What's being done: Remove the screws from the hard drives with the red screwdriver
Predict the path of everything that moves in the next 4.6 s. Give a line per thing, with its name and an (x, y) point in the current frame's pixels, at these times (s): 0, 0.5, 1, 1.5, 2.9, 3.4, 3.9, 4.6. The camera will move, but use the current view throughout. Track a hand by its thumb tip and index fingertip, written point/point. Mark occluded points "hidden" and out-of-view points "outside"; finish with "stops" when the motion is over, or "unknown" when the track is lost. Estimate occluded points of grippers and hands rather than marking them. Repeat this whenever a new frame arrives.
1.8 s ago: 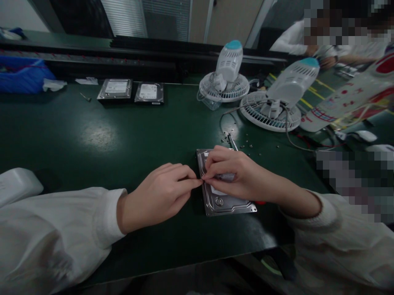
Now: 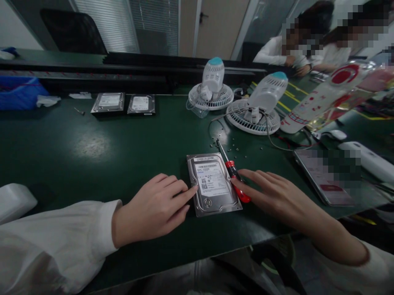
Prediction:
red and black screwdriver: (233, 174) (253, 174) (278, 144) (286, 138) (304, 133) (274, 75) (265, 107) (231, 125)
left hand: (187, 203)/(197, 190) (184, 200)/(196, 189) (184, 200)/(196, 189) (202, 156)/(201, 148) (199, 148)/(201, 148) (188, 208)/(193, 197) (190, 219)/(199, 191) (191, 219)/(201, 191)
right hand: (254, 188)/(233, 180) (255, 188)/(256, 174) (278, 144)/(287, 139) (287, 141)/(295, 135) (316, 118)/(328, 115) (257, 75)/(300, 25) (260, 95)/(301, 29) (217, 132)/(239, 73)

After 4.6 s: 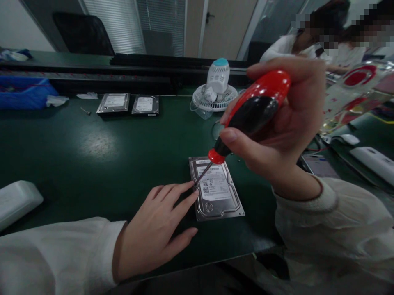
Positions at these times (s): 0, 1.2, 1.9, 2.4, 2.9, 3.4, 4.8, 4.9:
red and black screwdriver: (234, 131) (208, 130) (218, 133) (216, 131) (216, 135) (216, 130) (219, 130) (218, 133)
right hand: (219, 137)/(242, 78) (216, 64)/(207, 83) (225, 74)/(213, 100) (215, 102)/(200, 92) (207, 109)/(201, 90) (207, 117)/(199, 93) (227, 103)/(191, 79) (217, 108)/(196, 90)

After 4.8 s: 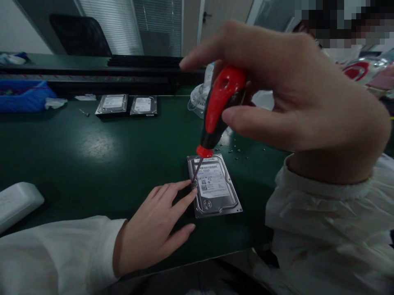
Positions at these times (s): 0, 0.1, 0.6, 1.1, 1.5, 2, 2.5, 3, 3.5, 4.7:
red and black screwdriver: (213, 128) (212, 131) (213, 133) (211, 132) (211, 132) (211, 129) (215, 127) (219, 131) stops
right hand: (218, 101)/(185, 79) (209, 106)/(191, 89) (205, 119)/(194, 71) (206, 122)/(192, 83) (203, 104)/(196, 98) (210, 105)/(185, 93) (210, 99)/(188, 89) (217, 113)/(188, 64) (211, 110)/(202, 101) (206, 114)/(216, 98)

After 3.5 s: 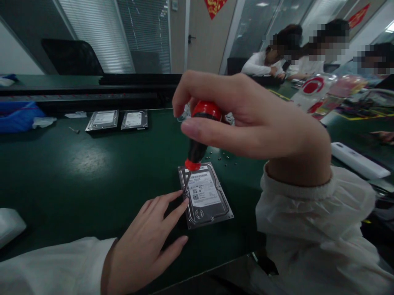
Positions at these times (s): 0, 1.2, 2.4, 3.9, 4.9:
red and black screwdriver: (198, 149) (197, 147) (196, 150) (183, 139) (200, 144)
right hand: (185, 129)/(180, 120) (183, 132)/(193, 116) (183, 136)/(183, 118) (167, 112)/(172, 109) (183, 126)/(195, 110)

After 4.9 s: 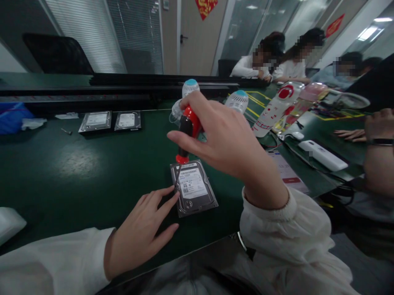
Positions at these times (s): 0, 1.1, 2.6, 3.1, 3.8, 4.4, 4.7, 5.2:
red and black screwdriver: (185, 143) (184, 145) (181, 147) (182, 146) (185, 145) (183, 146) (181, 152) (182, 149)
right hand: (170, 130)/(181, 115) (172, 130)/(172, 117) (175, 125)/(148, 107) (179, 129)/(159, 115) (183, 135)/(166, 113) (168, 132)/(170, 114) (168, 146)/(167, 123) (175, 124)/(176, 124)

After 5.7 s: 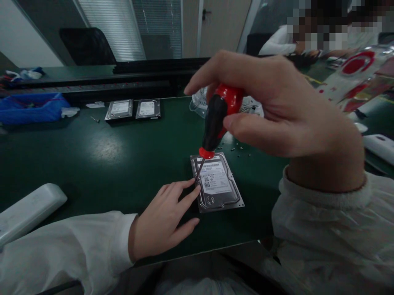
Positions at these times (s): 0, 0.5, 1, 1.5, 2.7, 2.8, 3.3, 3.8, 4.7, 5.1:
right hand: (212, 123)/(190, 102) (201, 110)/(199, 88) (204, 120)/(199, 105) (205, 123)/(191, 100) (200, 112)/(184, 93) (212, 114)/(182, 92) (211, 109)/(187, 95) (216, 114)/(197, 94) (214, 115)/(209, 107) (210, 117)/(202, 103)

